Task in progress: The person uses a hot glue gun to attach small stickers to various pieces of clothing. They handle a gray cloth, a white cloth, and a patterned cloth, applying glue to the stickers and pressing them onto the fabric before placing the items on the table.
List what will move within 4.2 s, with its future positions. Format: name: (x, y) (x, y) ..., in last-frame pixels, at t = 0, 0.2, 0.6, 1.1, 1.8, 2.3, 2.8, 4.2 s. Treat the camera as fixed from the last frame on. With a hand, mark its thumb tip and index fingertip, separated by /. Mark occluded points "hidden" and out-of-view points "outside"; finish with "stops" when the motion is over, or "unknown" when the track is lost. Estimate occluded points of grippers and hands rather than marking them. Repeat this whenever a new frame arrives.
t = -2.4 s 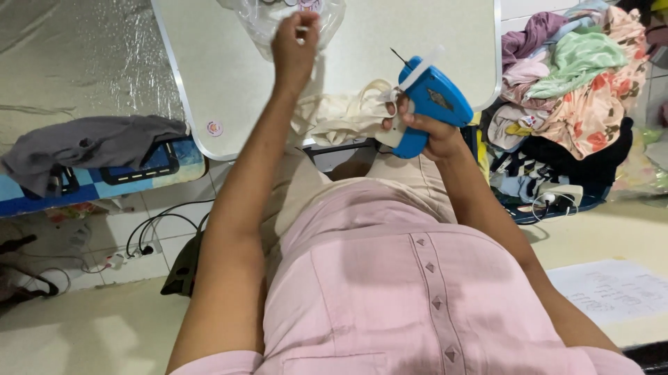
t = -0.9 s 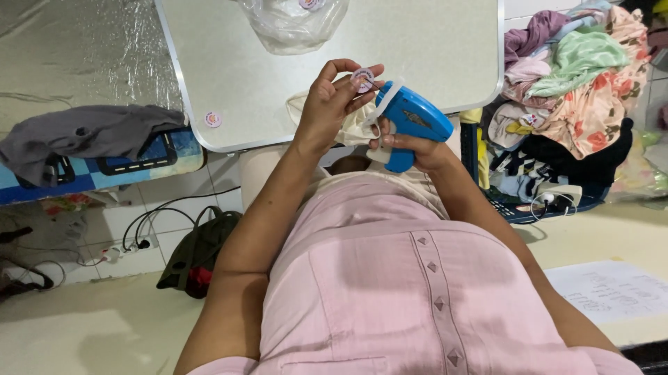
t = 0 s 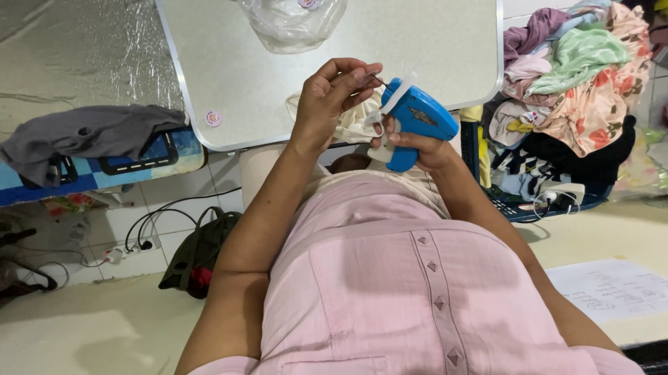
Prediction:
blue tagging gun: (415, 118) (415, 116) (416, 117) (418, 120) (420, 119) (436, 107) (427, 109) (394, 117)
round pink and white tag: (368, 76) (372, 79) (380, 83) (382, 90) (380, 89) (371, 95) (369, 89) (359, 73)
left hand: (360, 74)/(364, 68) (369, 82)/(369, 66) (375, 86)/(375, 69) (379, 92)/(385, 85) (375, 92)/(381, 84) (369, 96)/(376, 88) (368, 90)/(373, 92) (351, 80)/(355, 69)
right hand: (393, 143)/(390, 125) (393, 142)/(390, 125) (394, 140)/(386, 108) (395, 145)/(389, 116) (398, 144)/(392, 120) (414, 131)/(410, 115) (402, 129)/(400, 122) (369, 131)/(367, 112)

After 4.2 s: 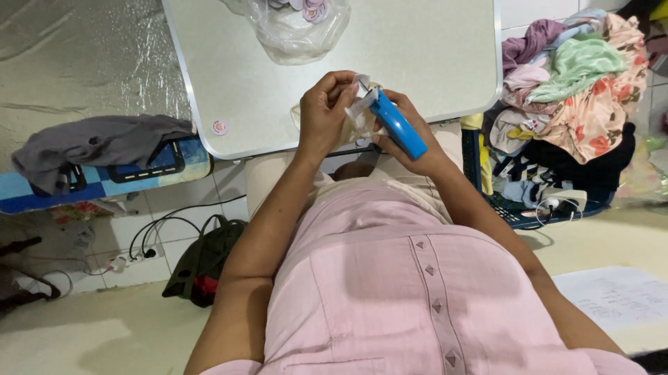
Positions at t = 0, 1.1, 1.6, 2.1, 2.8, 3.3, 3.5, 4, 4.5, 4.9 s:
blue tagging gun: (396, 124) (397, 127) (394, 132) (399, 139) (382, 138) (394, 135) (403, 132) (410, 129) (402, 131) (400, 133)
cream white cloth: (352, 123) (349, 128) (346, 130) (350, 133) (333, 137) (340, 140) (350, 139) (314, 128) (309, 128) (308, 127)
round pink and white tag: (361, 82) (366, 98) (358, 96) (360, 105) (341, 107) hidden hidden hidden hidden hidden
left hand: (354, 88)/(358, 78) (360, 97)/(370, 90) (352, 93)/(356, 81) (358, 114)/(362, 110) (338, 117)/(344, 116) (350, 112)/(354, 112) (360, 106)/(366, 108) (377, 116)/(371, 100) (365, 113)/(364, 100) (368, 112)/(364, 100)
right hand: (371, 138)/(369, 120) (371, 138)/(373, 125) (369, 142)/(371, 131) (376, 154)/(380, 147) (362, 152)/(371, 151) (368, 153)/(371, 150) (379, 147)/(377, 143) (392, 135)/(383, 133) (368, 148)/(371, 137) (366, 150)/(371, 140)

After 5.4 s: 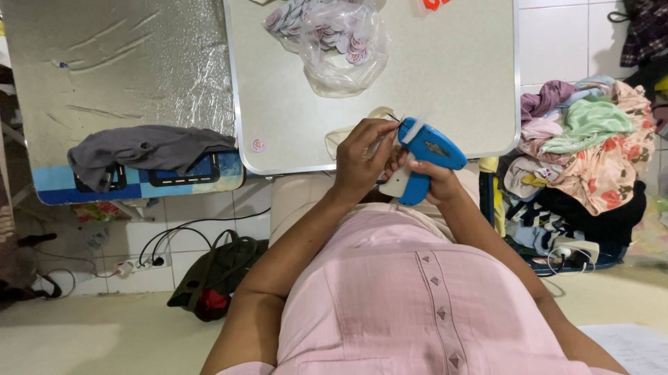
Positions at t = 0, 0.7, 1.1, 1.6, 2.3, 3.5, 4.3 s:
blue tagging gun: (427, 155) (431, 155) (425, 158) (412, 157) (427, 149) (447, 149) (441, 111)
cream white cloth: (338, 141) (344, 136) (377, 146) (370, 150) (352, 144) (362, 146) (366, 171)
round pink and white tag: hidden hidden hidden (369, 121) (398, 161) hidden (367, 149)
left hand: (390, 135)/(397, 124) (397, 136)/(405, 128) (389, 132)/(390, 131) (354, 118)/(360, 121) (398, 146)/(401, 149) (403, 184)/(403, 160) (376, 157)/(383, 156)
right hand: (407, 163)/(401, 160) (416, 162)/(413, 169) (397, 164)/(403, 179) (380, 166)/(383, 165) (404, 163)/(407, 145) (422, 162)/(421, 154) (416, 129)/(412, 118)

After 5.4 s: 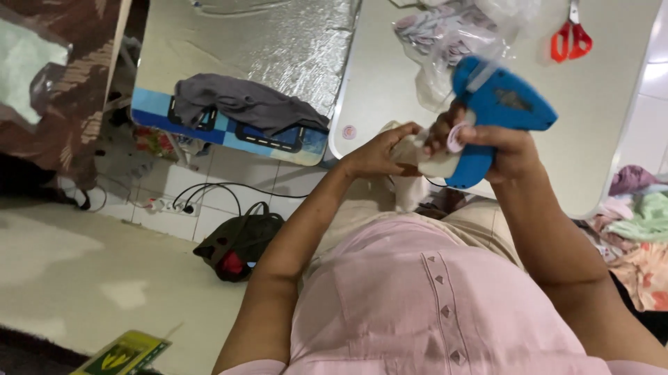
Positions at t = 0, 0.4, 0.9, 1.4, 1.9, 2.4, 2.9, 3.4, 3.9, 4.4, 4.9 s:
blue tagging gun: (496, 112) (505, 57) (508, 33) (366, 97) (364, 106) (375, 107) (403, 123) (493, 173) (573, 246) (608, 288) (580, 270)
cream white cloth: (407, 167) (372, 134) (326, 93) (250, 69) (249, 75) stops
round pink and white tag: (457, 138) (446, 81) (454, 35) (342, 104) (345, 116) (338, 115) (331, 115) (324, 114) stops
peach floral cloth: (642, 266) (642, 266) (642, 266) (642, 266) (642, 266) (642, 266) (642, 266) (642, 266) (642, 266) (642, 266) (619, 285)
left hand: (416, 175)/(423, 140) (374, 184)/(385, 152) (264, 116)/(271, 96) (183, 54)/(169, 36) (311, 97)/(300, 77) (360, 133)/(347, 104) (356, 131)/(348, 105) (378, 129)/(382, 116) (491, 177)/(480, 187) (565, 228)/(563, 230) (564, 237)/(563, 238)
right hand: (464, 132)/(457, 121) (486, 79)/(472, 67) (479, 37)/(475, 24) (349, 107)/(351, 99) (350, 118)/(350, 109) (354, 118)/(357, 110) (379, 127)/(384, 119) (469, 166)/(470, 162) (564, 230)/(561, 225) (603, 271)/(610, 272) (574, 260)/(578, 258)

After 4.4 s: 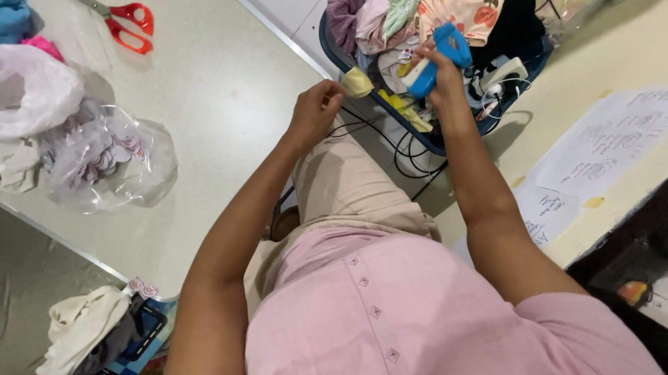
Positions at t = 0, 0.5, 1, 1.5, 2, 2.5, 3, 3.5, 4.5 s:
blue tagging gun: (443, 56) (434, 48) (453, 96) (421, 70) (284, 148) (224, 160) (155, 200) (182, 178) (183, 180)
peach floral cloth: (462, 17) (465, 19) (403, 51) (282, 108) (144, 210) (132, 241) (135, 266) (171, 242) (172, 241)
left hand: (339, 98)/(344, 96) (362, 85)/(366, 82) (388, 90)/(395, 57) (257, 114)/(269, 79) (123, 200)/(130, 177) (114, 259)/(105, 240) (120, 263)/(152, 248) (168, 221)/(134, 204) (181, 215)/(176, 207)
right hand: (425, 51)/(429, 44) (420, 48)/(421, 42) (423, 96)/(420, 87) (407, 86)/(393, 75) (274, 179)/(266, 166) (213, 200)/(206, 171) (148, 233)/(116, 209) (176, 210)/(167, 187) (182, 216)/(177, 194)

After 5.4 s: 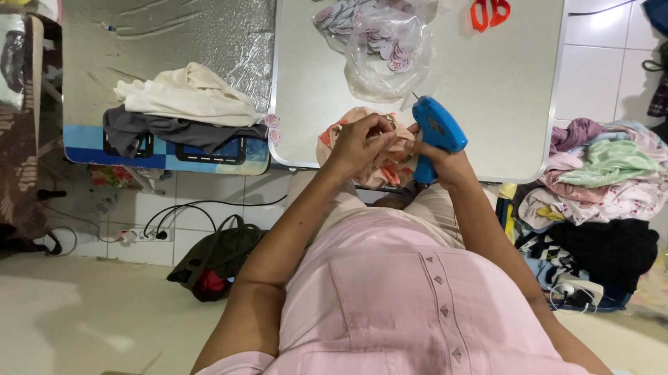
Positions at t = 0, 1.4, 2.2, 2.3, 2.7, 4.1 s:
blue tagging gun: (436, 131) (440, 131) (424, 123) (425, 123) (428, 124) (443, 133)
peach floral cloth: (371, 148) (365, 147) (356, 147) (357, 147) (358, 146) (366, 148)
left hand: (392, 138)/(391, 134) (401, 148)/(402, 134) (392, 143)/(394, 132) (389, 138)/(392, 130) (389, 140)/(394, 132) (401, 147)/(407, 139)
right hand: (402, 146)/(410, 132) (403, 146)/(411, 134) (392, 136)/(401, 124) (392, 139)/(400, 125) (394, 139)/(402, 127) (408, 145)/(415, 133)

